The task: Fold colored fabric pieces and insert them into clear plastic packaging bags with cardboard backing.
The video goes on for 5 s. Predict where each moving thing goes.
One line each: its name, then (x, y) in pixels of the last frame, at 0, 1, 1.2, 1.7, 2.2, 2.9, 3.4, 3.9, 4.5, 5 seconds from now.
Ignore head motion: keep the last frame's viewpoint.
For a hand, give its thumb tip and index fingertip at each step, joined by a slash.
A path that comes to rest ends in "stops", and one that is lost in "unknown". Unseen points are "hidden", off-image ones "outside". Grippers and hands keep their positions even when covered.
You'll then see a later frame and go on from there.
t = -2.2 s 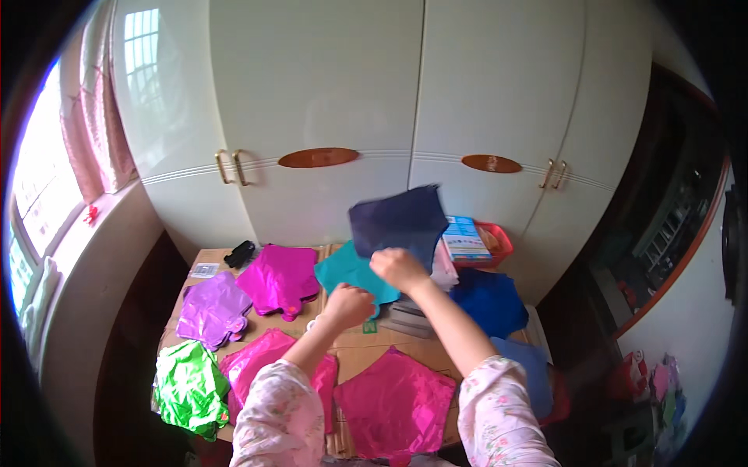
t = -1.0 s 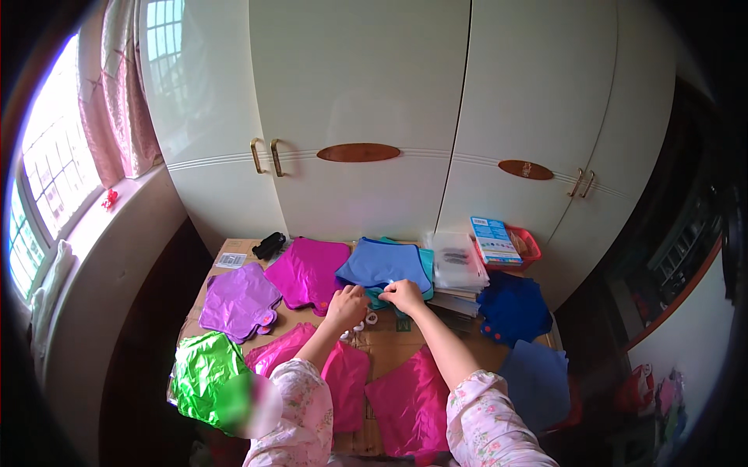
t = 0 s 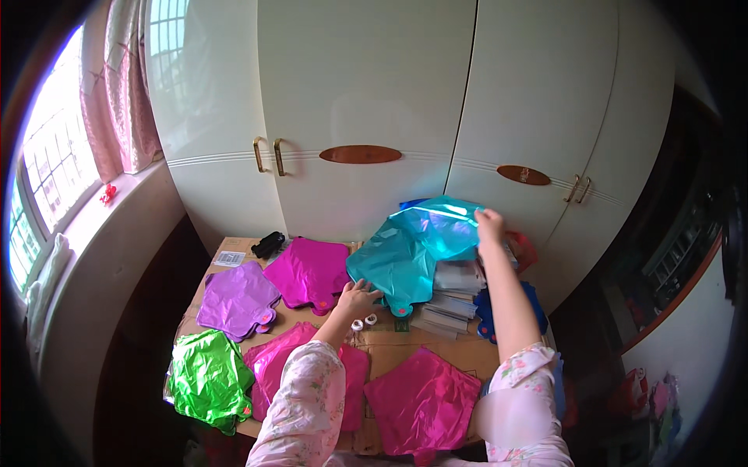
stack of star-shaped foil pieces with blue top: (430, 212) (439, 177) (324, 215) (302, 266) (306, 264) (311, 261) (311, 260) (317, 255) (368, 181) (404, 213)
teal star-shaped foil piece: (442, 230) (416, 196) (301, 250) (287, 275) (290, 271) (305, 267) (309, 268) (314, 265) hidden hidden
magenta star-shaped foil piece: (309, 271) (309, 271) (309, 271) (309, 271) (303, 295) (307, 293) (307, 291) (310, 281) (364, 222) (397, 211)
left hand: (382, 308)/(382, 291) (372, 299)/(371, 284) (327, 302)/(324, 288) (286, 312)/(285, 305) (290, 305)/(289, 293) (296, 306)/(300, 299) (296, 300)/(300, 284) (303, 298)/(298, 294) (311, 300)/(309, 281) (310, 298)/(308, 280)
right hand: (476, 211)/(478, 219) (423, 175)/(416, 169) (324, 251)/(322, 250) (308, 301)/(311, 300) (310, 292)/(313, 289) (309, 287)/(317, 287) (308, 288)/(318, 288) (320, 276)/(326, 277) (403, 200)/(405, 204) (420, 177)/(427, 169)

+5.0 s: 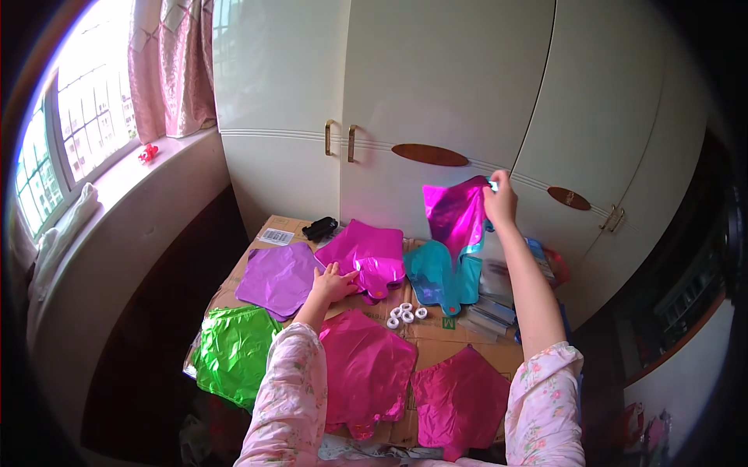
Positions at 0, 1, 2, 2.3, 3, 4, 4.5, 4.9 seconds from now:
stack of star-shaped foil pieces with blue top: (465, 216) (294, 269) (288, 268) (295, 259) (381, 208) (249, 349) stops
lilac star-shaped foil piece: (278, 278) (278, 278) (272, 292) (280, 282) (384, 207) (251, 398) (244, 380) (244, 378)
green star-shaped foil piece: (234, 350) (234, 350) (234, 350) (234, 350) (234, 350) (234, 350) (234, 350) (224, 391)
left hand: (356, 287)/(354, 269) (273, 316)/(267, 300) (274, 307)/(272, 302) (283, 308)/(271, 285) (283, 308)/(270, 284) (243, 359)/(235, 335) (211, 386)/(205, 379) (242, 396)/(231, 386)
right hand: (484, 185)/(492, 178) (291, 307)/(294, 307) (286, 302)/(290, 298) (294, 286)/(298, 287) (384, 188)/(388, 185) (267, 405)/(268, 400) (258, 393)/(258, 388) (258, 394)/(258, 386)

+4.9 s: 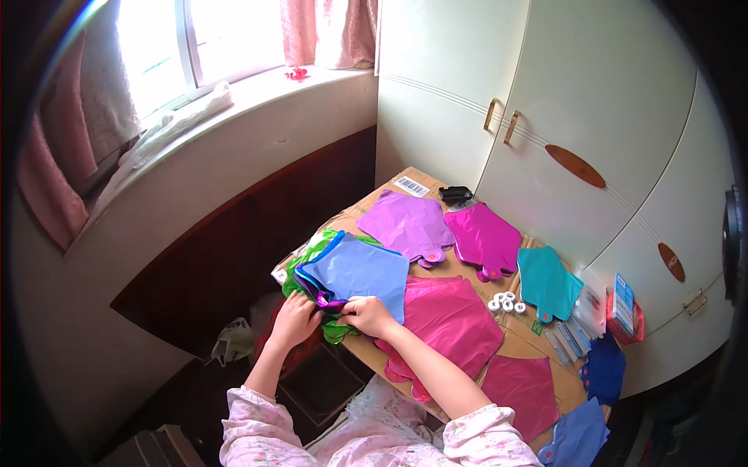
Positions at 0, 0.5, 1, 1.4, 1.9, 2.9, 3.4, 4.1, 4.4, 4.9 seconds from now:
stack of star-shaped foil pieces with blue top: (355, 273) (378, 257) (550, 255) (612, 322) (515, 403) (503, 402) (499, 405) (500, 402) (497, 410) (494, 418)
green star-shaped foil piece: (316, 304) (351, 249) (541, 234) (525, 294) (497, 366) (481, 362) (512, 359) (479, 379) (464, 386) (464, 385)
deep pink star-shaped foil piece: (519, 392) (519, 392) (519, 392) (519, 392) (519, 392) (519, 392) (561, 381) hidden hidden hidden
left hand: (322, 317)/(315, 304) (339, 325)/(319, 280) (333, 321)/(317, 278) (437, 380)/(445, 345) (472, 409)/(482, 396) (453, 448)/(458, 444) (475, 447)/(481, 456) (475, 445)/(476, 454) (470, 453)/(462, 462) (460, 453)/outside
right hand: (340, 320)/(344, 313) (379, 265)/(378, 262) (581, 225)/(579, 222) (577, 382)/(580, 381) (460, 440)/(467, 433) (532, 393)/(554, 380) (530, 387)/(548, 376) (526, 391)/(540, 380) (535, 383)/(547, 371) (534, 361)/(530, 371)

